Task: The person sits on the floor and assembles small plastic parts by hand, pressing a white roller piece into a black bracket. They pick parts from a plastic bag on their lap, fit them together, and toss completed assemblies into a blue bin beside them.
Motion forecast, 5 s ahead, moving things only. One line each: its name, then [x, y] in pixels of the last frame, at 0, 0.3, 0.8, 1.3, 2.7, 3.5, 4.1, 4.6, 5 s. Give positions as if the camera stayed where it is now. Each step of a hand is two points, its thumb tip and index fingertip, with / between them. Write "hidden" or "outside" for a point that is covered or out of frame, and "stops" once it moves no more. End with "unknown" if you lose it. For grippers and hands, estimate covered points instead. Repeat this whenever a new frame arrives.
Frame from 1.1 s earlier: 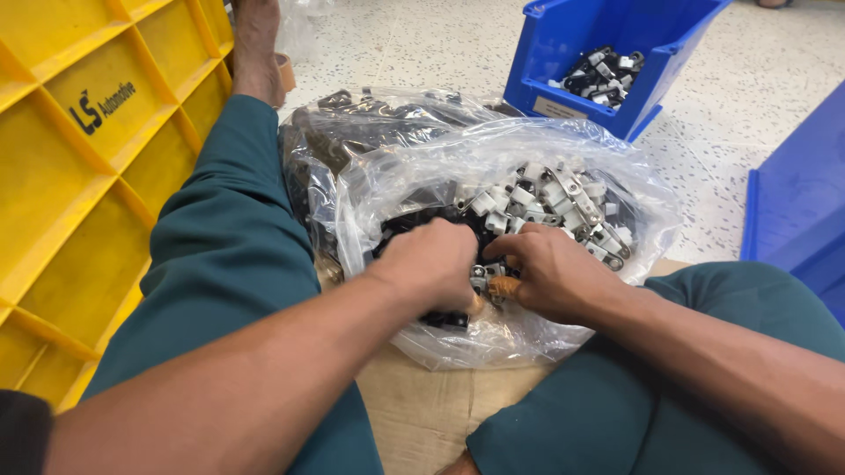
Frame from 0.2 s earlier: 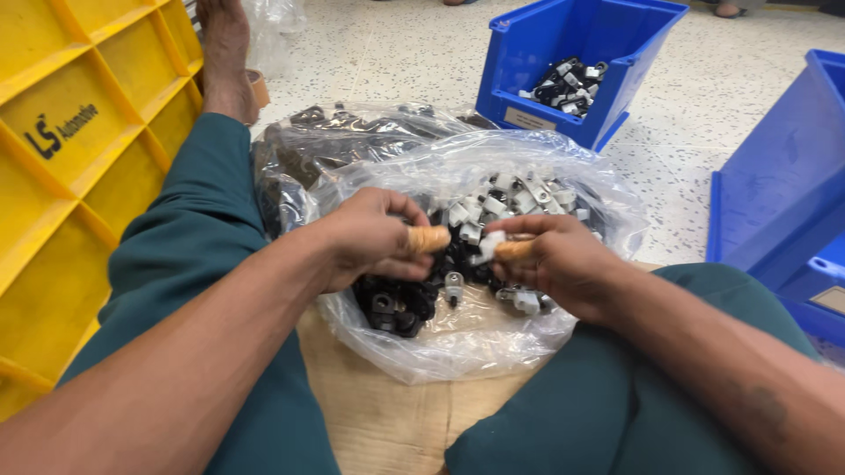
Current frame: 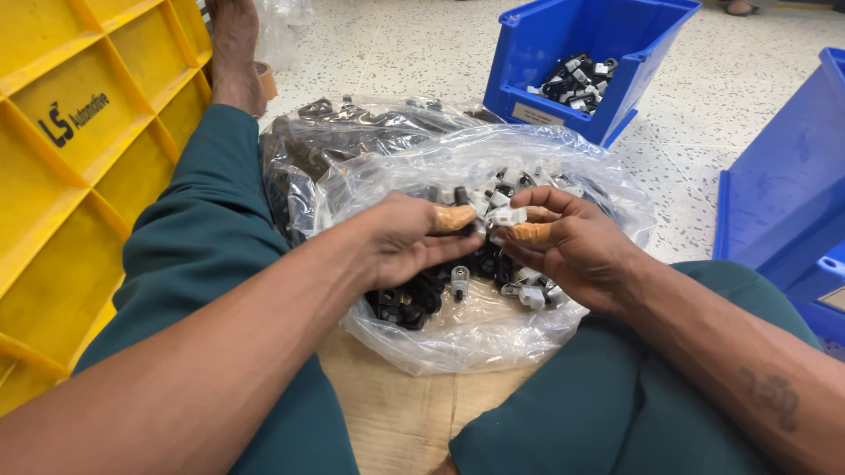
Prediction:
black plastic bracket: [461, 198] [477, 200] [488, 196] [480, 192] [511, 222] [523, 231] [552, 236] [552, 245] [518, 236]
white roller piece: [507, 218] [500, 231] [518, 207] [507, 207] [513, 194] [518, 210] [557, 215] [562, 228] [526, 220]
left hand: [459, 208]/[472, 214] [476, 212]/[482, 210] [491, 219]/[496, 201] [483, 214]/[485, 209] [501, 216]/[506, 197] [507, 198]/[524, 202] [535, 195]/[543, 202] [535, 206]/[549, 213] [513, 188]/[525, 214]
right hand: [519, 228]/[511, 209] [515, 221]/[500, 217] [531, 217]/[519, 200] [515, 221]/[508, 202] [531, 212]/[527, 206] [535, 193]/[521, 196] [562, 179]/[534, 189] [541, 183]/[515, 187] [543, 195]/[525, 202]

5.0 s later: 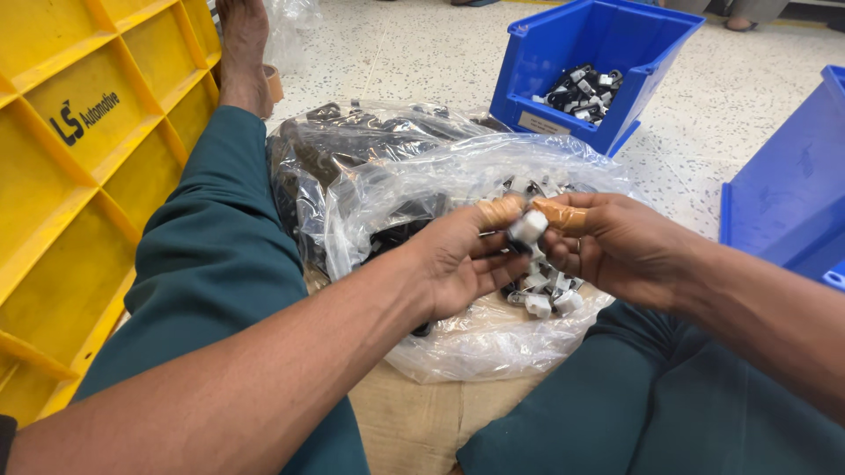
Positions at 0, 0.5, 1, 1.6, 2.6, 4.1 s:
black plastic bracket: [519, 244] [536, 260] [554, 276] [556, 239] [509, 222] hidden
white roller piece: [528, 228] [502, 225] [526, 237] [533, 225] [526, 222] hidden
left hand: [515, 196]/[527, 222] [520, 235]/[528, 229] [546, 256]/[554, 253] [546, 246]/[555, 242] [540, 237]/[540, 221] [443, 301]/[441, 272]
right hand: [545, 204]/[526, 210] [541, 222]/[530, 235] [547, 232]/[535, 230] [555, 211]/[536, 211] [575, 214]/[553, 226] [514, 282]/[515, 262]

